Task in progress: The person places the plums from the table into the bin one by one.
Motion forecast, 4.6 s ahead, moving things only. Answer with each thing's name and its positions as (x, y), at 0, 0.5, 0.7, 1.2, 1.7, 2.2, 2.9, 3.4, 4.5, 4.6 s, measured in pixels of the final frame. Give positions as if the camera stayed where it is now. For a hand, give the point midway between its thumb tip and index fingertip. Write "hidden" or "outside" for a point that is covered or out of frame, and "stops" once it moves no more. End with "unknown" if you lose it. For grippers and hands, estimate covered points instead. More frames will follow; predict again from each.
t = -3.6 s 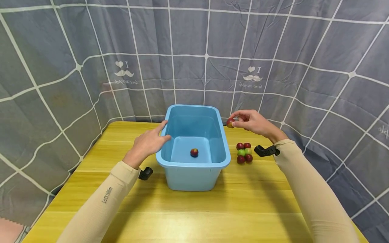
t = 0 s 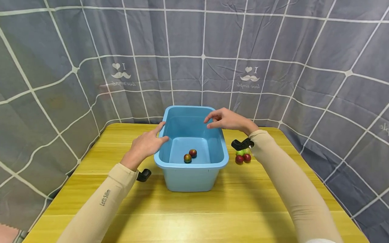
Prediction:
right hand: (204, 125) (221, 126) (227, 126) (236, 130) (243, 138) (246, 144) (247, 149) stops

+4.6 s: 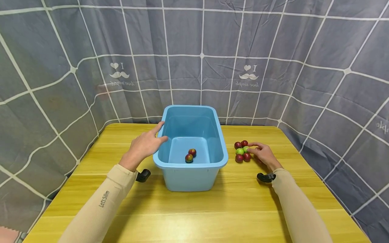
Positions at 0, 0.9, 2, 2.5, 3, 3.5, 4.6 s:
green plum: (246, 149) (246, 149) (249, 147) (249, 143) (244, 135) (237, 127) (219, 115)
right hand: (246, 148) (246, 149) (249, 145) (248, 141) (244, 134) (237, 128) (217, 114)

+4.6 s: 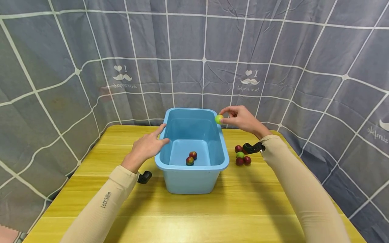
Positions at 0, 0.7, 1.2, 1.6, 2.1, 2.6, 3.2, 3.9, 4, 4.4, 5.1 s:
green plum: (219, 119) (205, 119) (199, 122) (194, 126) (199, 162) hidden hidden hidden hidden hidden hidden
right hand: (218, 119) (203, 117) (196, 121) (192, 125) (193, 125) (204, 125) (225, 129) (239, 137) (240, 138) (242, 142) (246, 152)

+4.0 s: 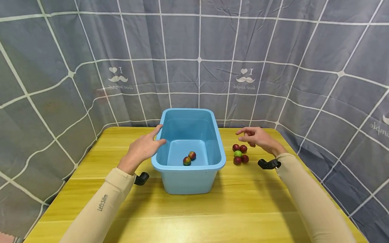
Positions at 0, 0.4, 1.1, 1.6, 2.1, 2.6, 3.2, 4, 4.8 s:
dark red plum: (245, 159) (245, 159) (245, 159) (245, 159) (244, 160) (245, 160) (245, 160) (245, 155) (239, 145)
right hand: (236, 137) (238, 141) (243, 151) (244, 156) (243, 158) (243, 159) (243, 159) (243, 154) (237, 144)

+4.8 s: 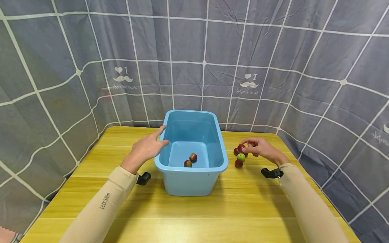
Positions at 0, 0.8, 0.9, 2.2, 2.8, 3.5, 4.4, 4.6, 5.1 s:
dark red plum: (241, 148) (233, 140) (232, 138) (209, 128) (195, 131) (191, 143) hidden hidden hidden
right hand: (240, 147) (231, 139) (230, 138) (206, 128) (193, 131) (188, 135) (207, 131) (215, 131) (230, 135)

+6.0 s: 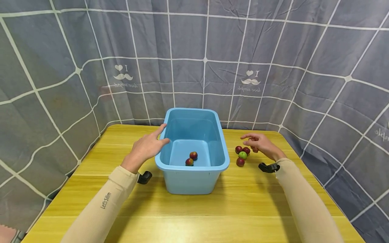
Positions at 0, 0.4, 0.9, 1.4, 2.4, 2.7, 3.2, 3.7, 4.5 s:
right hand: (241, 141) (242, 143) (245, 146) (245, 148) (245, 148) (245, 149) (246, 150) (246, 150) (249, 144)

